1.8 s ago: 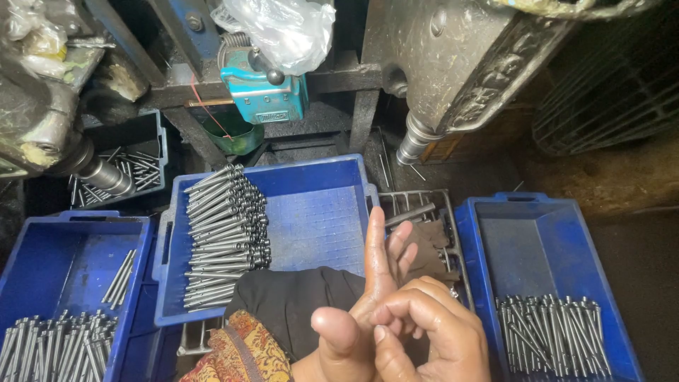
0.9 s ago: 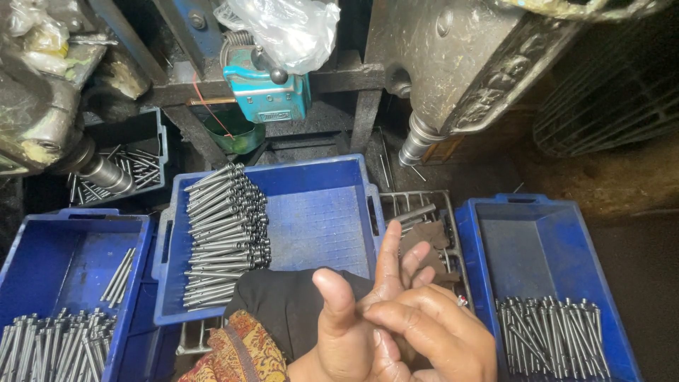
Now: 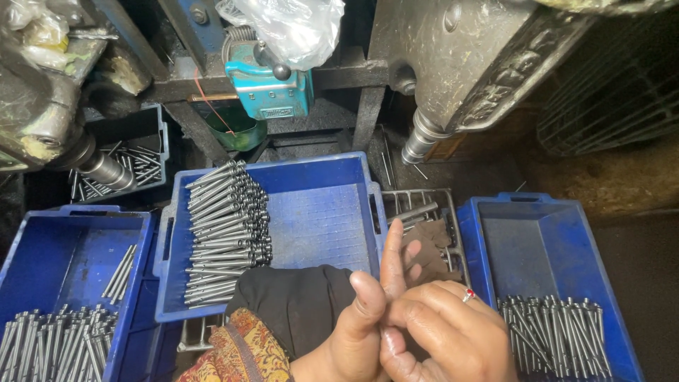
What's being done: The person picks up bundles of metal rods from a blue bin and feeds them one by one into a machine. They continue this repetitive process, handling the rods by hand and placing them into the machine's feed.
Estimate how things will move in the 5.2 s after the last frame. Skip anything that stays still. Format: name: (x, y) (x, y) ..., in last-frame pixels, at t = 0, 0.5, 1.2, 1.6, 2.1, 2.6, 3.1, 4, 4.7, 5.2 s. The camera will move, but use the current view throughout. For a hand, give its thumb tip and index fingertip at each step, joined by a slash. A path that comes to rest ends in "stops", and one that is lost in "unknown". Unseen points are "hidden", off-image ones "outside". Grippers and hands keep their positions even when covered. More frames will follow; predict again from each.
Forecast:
bundle of steel rods: (226, 185) (226, 185) (226, 185) (226, 185) (226, 185) (223, 189) (241, 199) (255, 187) (343, 184) (340, 187)
left hand: (346, 278)/(408, 226) (342, 270)/(415, 233) (328, 250)/(427, 240) (314, 258)/(412, 242) (255, 279)/(268, 248) (173, 268)/(158, 293) (172, 264)/(158, 296) (245, 161)/(277, 161) (344, 162)/(337, 153) (352, 166)/(339, 161)
right hand: (386, 322)/(391, 332) (393, 326)/(405, 337) (402, 334)/(374, 320) (363, 370)/(341, 338) (263, 376)/(235, 356) (233, 226)/(202, 185) (221, 215)/(221, 190) (263, 226)/(271, 182) (405, 175)/(398, 172) (409, 168)/(408, 172)

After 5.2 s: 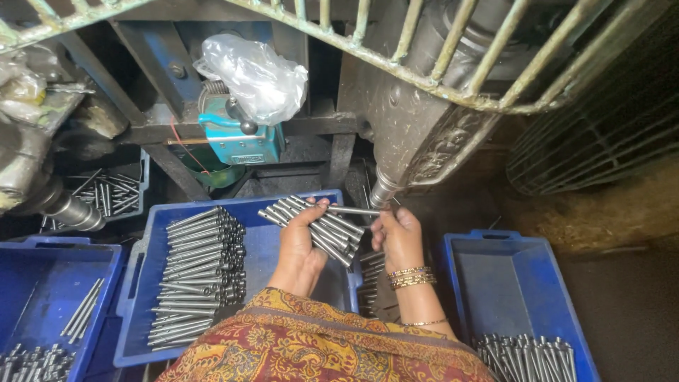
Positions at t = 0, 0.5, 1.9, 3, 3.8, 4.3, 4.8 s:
bundle of steel rods: (316, 227) (319, 229) (325, 231) (324, 227) (328, 232) (329, 231) (326, 227)
right hand: (384, 210)/(383, 213) (387, 209)/(384, 208) (387, 209)/(384, 213) (367, 225)/(379, 219) (384, 207)/(389, 211) (388, 206)/(391, 211) (403, 204)/(403, 216)

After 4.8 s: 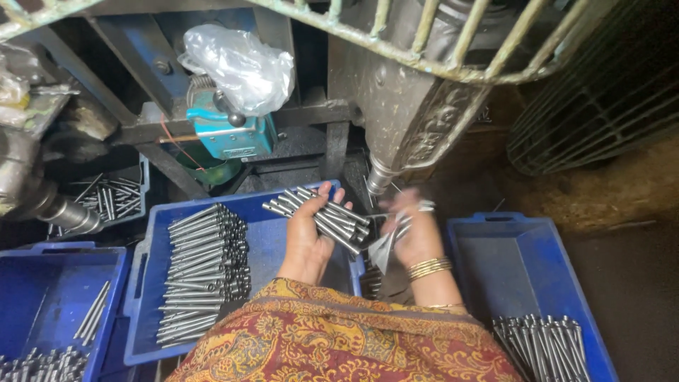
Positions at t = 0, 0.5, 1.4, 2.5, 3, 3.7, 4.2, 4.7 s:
bundle of steel rods: (325, 218) (327, 222) (326, 219) (338, 223) (340, 222) (340, 222) (350, 228) (359, 232)
left hand: (329, 197)/(320, 192) (327, 194)/(318, 196) (323, 197)/(313, 192) (328, 209)/(317, 199) (332, 197)/(325, 193) (337, 197)/(325, 186) (349, 205)/(345, 197) (345, 220)/(340, 213)
right hand: (401, 190)/(402, 202) (381, 194)/(386, 201) (413, 193)/(419, 198) (415, 184)/(412, 196) (377, 202)/(388, 199) (382, 198)/(390, 198) (365, 198)/(361, 204) (407, 191)/(385, 202)

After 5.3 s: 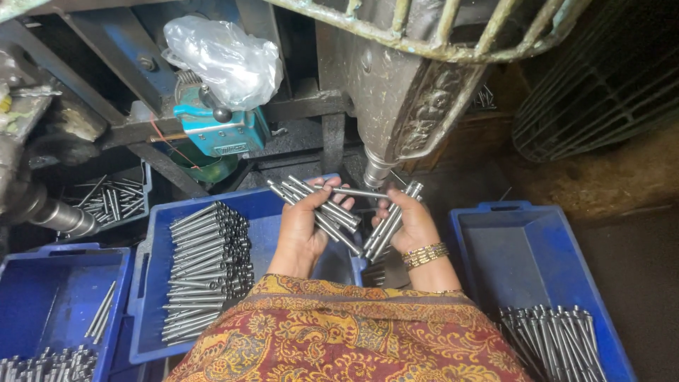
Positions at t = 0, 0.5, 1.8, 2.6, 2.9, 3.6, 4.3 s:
bundle of steel rods: (352, 216) (354, 217) (358, 215) (363, 223) (361, 218) (371, 218) (376, 216)
left hand: (331, 187)/(323, 183) (327, 188)/(322, 191) (330, 189)/(326, 184) (344, 195)/(337, 176) (329, 187)/(325, 177) (322, 188)/(322, 186) (322, 185)/(322, 185)
right hand: (384, 191)/(386, 193) (379, 190)/(383, 188) (377, 194)/(386, 194) (363, 208)/(369, 206) (381, 196)/(385, 197) (383, 193)/(389, 194) (384, 190)/(390, 192)

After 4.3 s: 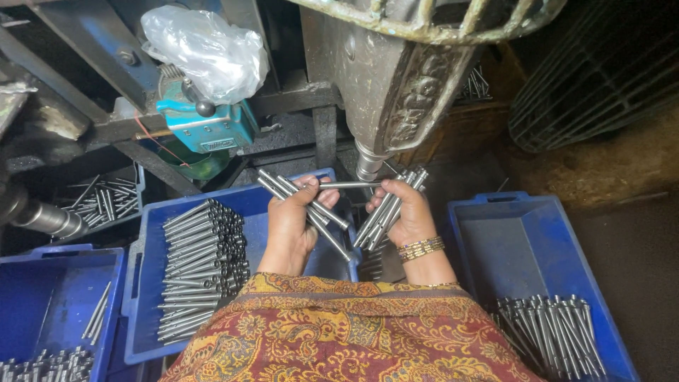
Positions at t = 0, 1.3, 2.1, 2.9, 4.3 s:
left hand: (316, 180)/(316, 180) (322, 185)/(321, 182) (348, 209)/(348, 192) (319, 183)/(314, 176) (327, 186)/(318, 170)

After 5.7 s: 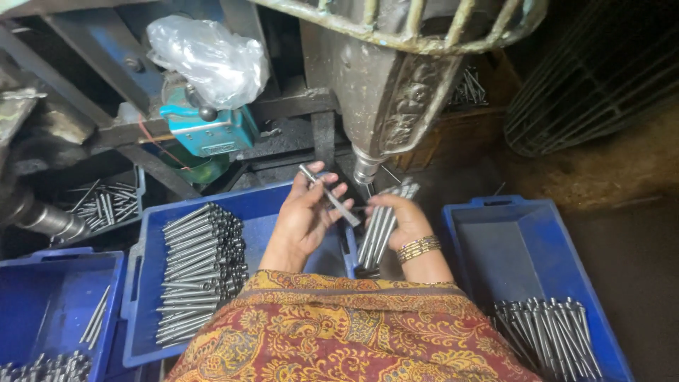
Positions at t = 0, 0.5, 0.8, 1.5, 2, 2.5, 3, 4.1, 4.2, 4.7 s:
bundle of steel rods: (382, 223) (383, 214) (384, 213) (387, 211) (374, 244) (504, 334) (508, 332) hidden hidden hidden
left hand: (322, 183)/(322, 167) (333, 182)/(325, 183) (330, 182)/(324, 183) (332, 185)/(327, 184) (382, 290)/(355, 237) (256, 294)/(252, 224) (114, 291)/(137, 259) (153, 297)/(129, 290) (155, 296)/(131, 288) (143, 302)/(126, 298)
right hand: (370, 201)/(376, 199) (375, 188)/(382, 188) (373, 189)/(380, 188) (374, 188)/(381, 188) (352, 226)/(373, 211) (478, 317)/(506, 321) (482, 312)/(478, 314) (195, 297)/(189, 244) (196, 294)/(195, 244) (196, 287)/(197, 255)

